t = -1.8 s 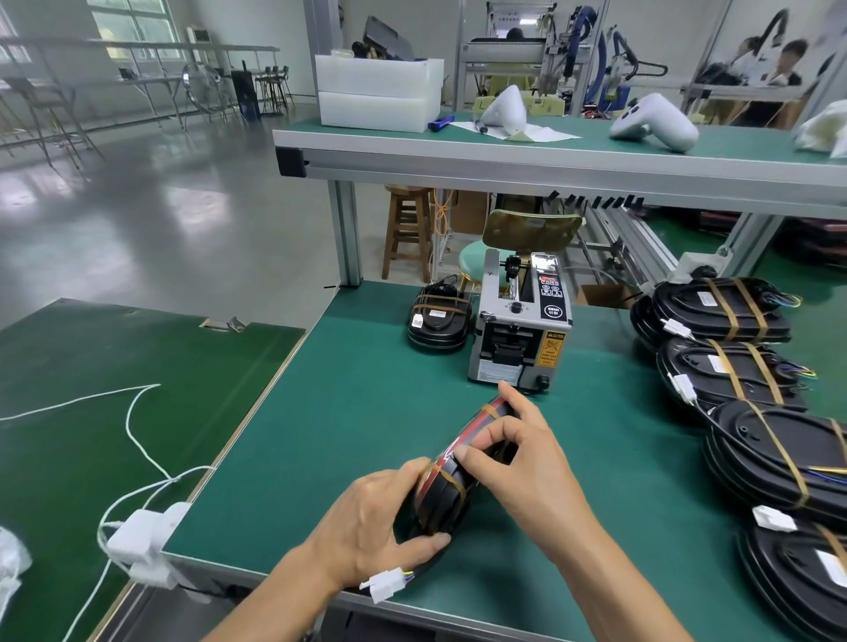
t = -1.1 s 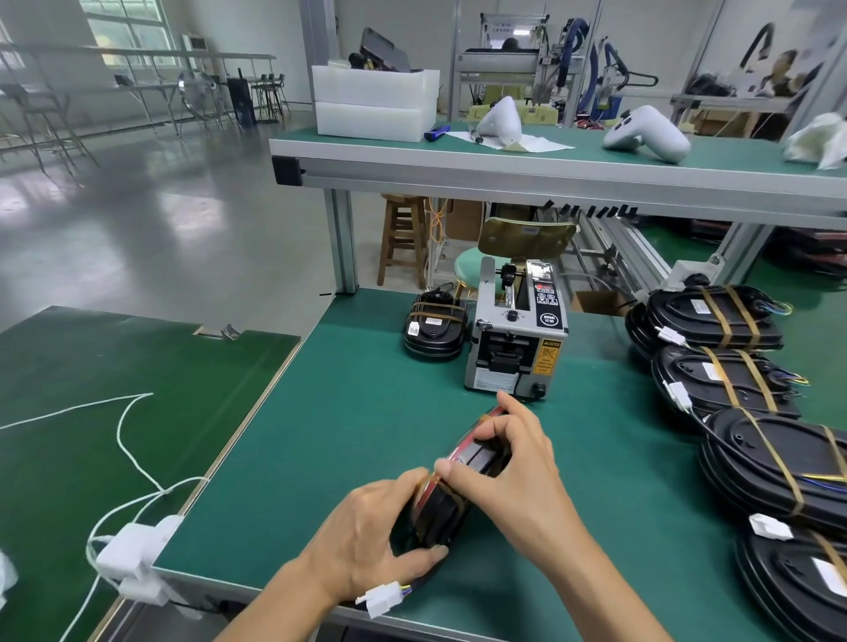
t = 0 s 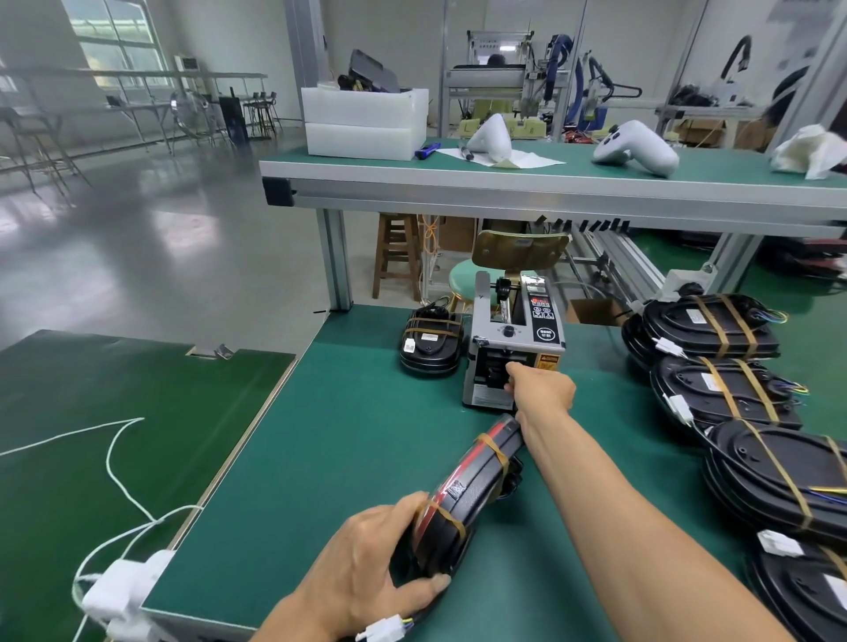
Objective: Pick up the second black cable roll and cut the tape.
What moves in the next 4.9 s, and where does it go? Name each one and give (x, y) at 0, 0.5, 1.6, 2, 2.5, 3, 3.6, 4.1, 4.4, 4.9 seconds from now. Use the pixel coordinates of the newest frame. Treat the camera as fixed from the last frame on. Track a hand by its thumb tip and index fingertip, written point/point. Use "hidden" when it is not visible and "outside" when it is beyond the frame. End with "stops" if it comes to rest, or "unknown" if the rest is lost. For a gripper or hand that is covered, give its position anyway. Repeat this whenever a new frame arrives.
black cable roll with red edge and rubber bands: (466, 492) (468, 496) (470, 496) (470, 496) (469, 497) (469, 496) (468, 497) (468, 501) (465, 504) (428, 525)
left hand: (442, 572)/(434, 503) (444, 579)/(437, 501) (441, 582)/(440, 506) (441, 583)/(439, 506) (439, 583)/(442, 507) (440, 583)/(442, 505) (440, 582)/(440, 508) (445, 586)/(445, 491) (450, 588)/(445, 486) (437, 594)/(428, 513)
right hand: (511, 368)/(509, 371) (520, 380)/(522, 385) (518, 430)/(522, 444) (517, 430)/(521, 441) (514, 429)/(522, 441) (513, 426)/(527, 439) (500, 439)/(507, 429) (481, 464)/(493, 437) (473, 484)/(496, 416) (404, 550)/(439, 448)

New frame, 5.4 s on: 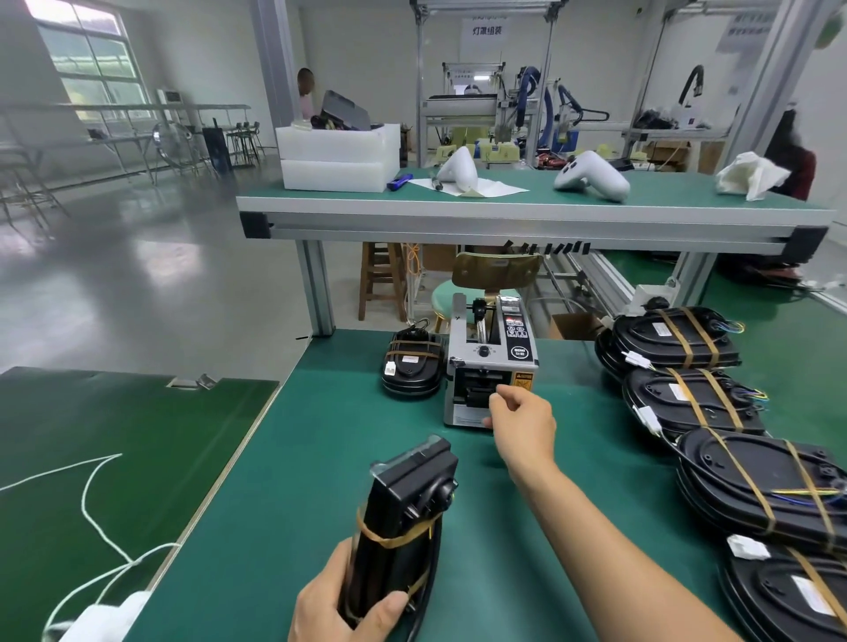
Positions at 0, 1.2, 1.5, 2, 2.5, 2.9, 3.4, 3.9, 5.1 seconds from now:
right hand: (497, 399)/(494, 388) (482, 412)/(480, 417) (448, 449)/(454, 460) (436, 465)/(443, 478) (438, 471)/(444, 484) (439, 473)/(445, 486) (437, 472)/(443, 487) (438, 475)/(442, 488) (422, 471)/(443, 452)

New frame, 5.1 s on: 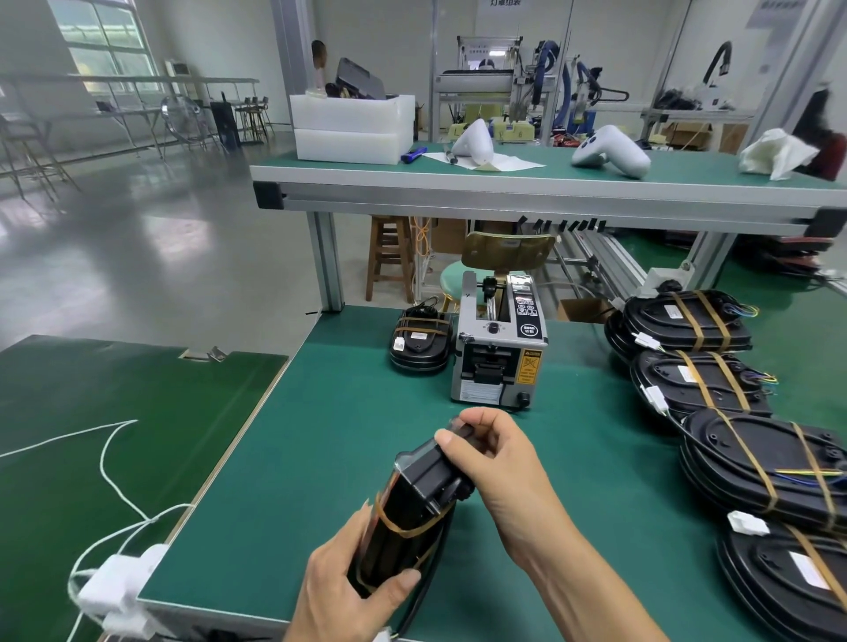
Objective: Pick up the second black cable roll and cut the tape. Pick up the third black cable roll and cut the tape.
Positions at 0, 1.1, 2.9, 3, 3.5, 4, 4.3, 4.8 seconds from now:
black cable roll with red edge and rubber bands: (412, 511) (392, 473) (353, 335) stops
black cable roll with rubber bands and colored wires: (765, 465) (765, 465) (765, 465) (765, 465) (765, 465) (765, 465) (748, 438) (470, 474)
left hand: (417, 572)/(402, 502) (366, 521)/(363, 489) unknown
right hand: (431, 438)/(452, 422) (443, 505)/(450, 460) unknown

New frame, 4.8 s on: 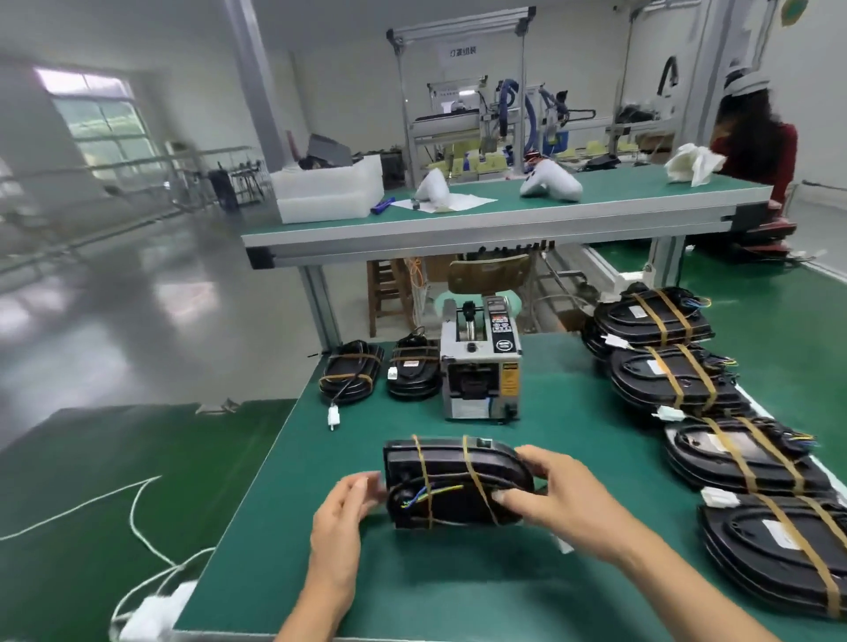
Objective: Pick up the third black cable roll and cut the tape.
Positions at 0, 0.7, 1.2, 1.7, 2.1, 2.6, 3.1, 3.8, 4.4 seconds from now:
black cable roll with rubber bands and colored wires: (458, 482) (441, 505) stops
small black cap: hidden (469, 466) (465, 458) (483, 452) (497, 448) (512, 443) (512, 438) (513, 435) hidden
left hand: (359, 484)/(383, 478) (388, 506)/(406, 489) (394, 513)/(409, 493) (398, 524)/(412, 510) (397, 524)/(412, 510) (393, 523)/(412, 510) (395, 517)/(411, 501) stops
right hand: (500, 496)/(496, 475) (484, 509)/(467, 466) (482, 451)/(473, 440) (472, 476)/(468, 474) (478, 471)/(474, 476) (518, 440)/(511, 448) (517, 431)/(515, 440) (524, 432)/(521, 439) (507, 411)/(501, 419)

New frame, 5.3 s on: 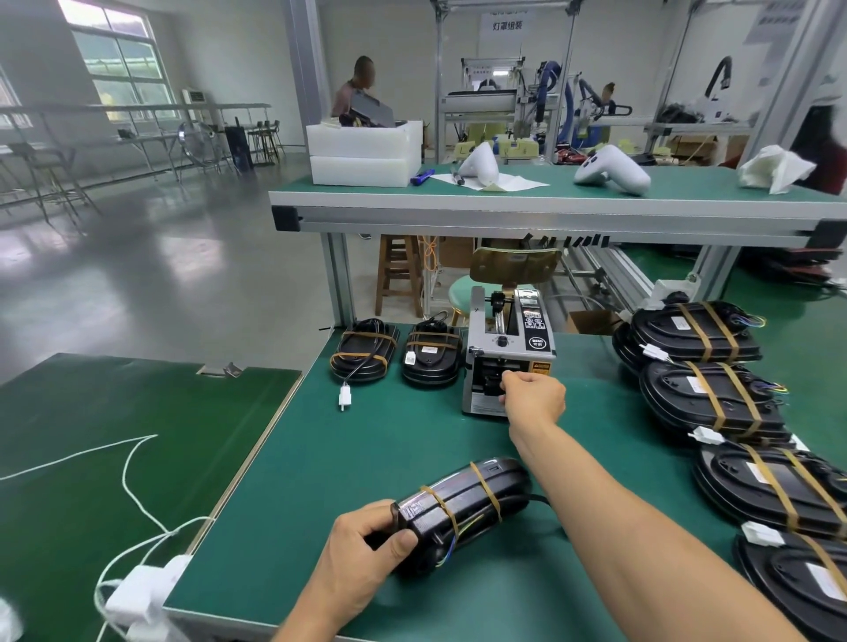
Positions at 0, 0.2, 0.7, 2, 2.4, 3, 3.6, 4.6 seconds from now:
black cable roll with rubber bands and colored wires: (462, 508) (462, 508) (461, 508) (455, 524) stops
left hand: (417, 518)/(428, 502) (417, 519)/(428, 504) (416, 524)/(429, 506) (423, 535)/(427, 520) stops
right hand: (508, 383)/(499, 384) (505, 381)/(501, 379) (500, 400)/(498, 404) (432, 527)/(432, 549) (431, 529)/(430, 547) (430, 530)/(430, 549) (429, 533)/(431, 548) (431, 523)/(434, 533)

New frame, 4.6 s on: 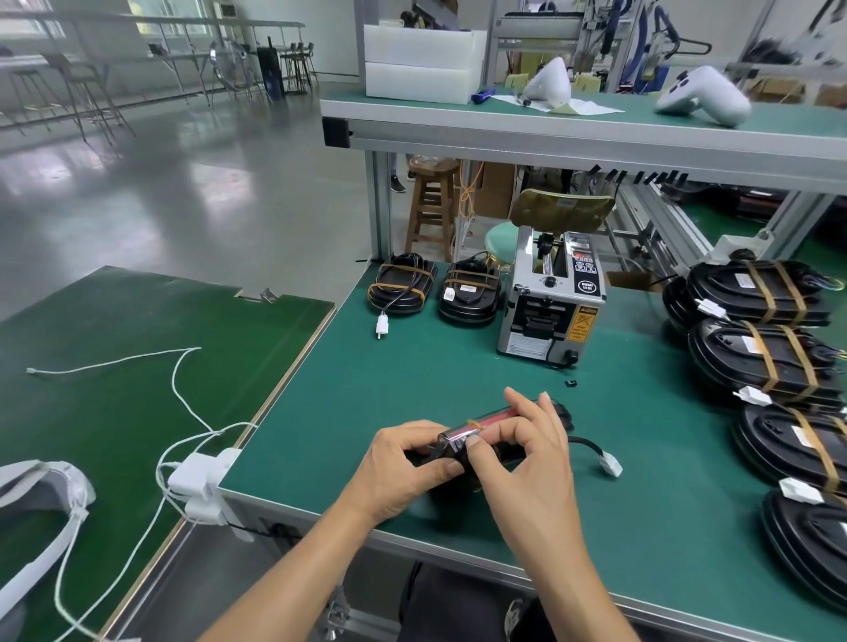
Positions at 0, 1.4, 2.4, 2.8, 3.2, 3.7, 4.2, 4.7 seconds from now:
right hand: (471, 441)/(475, 449) (495, 442)/(492, 446) (480, 448)/(472, 426) (484, 443)/(472, 433) (484, 449)/(481, 437) (492, 438)/(483, 424) (497, 446)/(493, 432) (481, 441)/(475, 429)

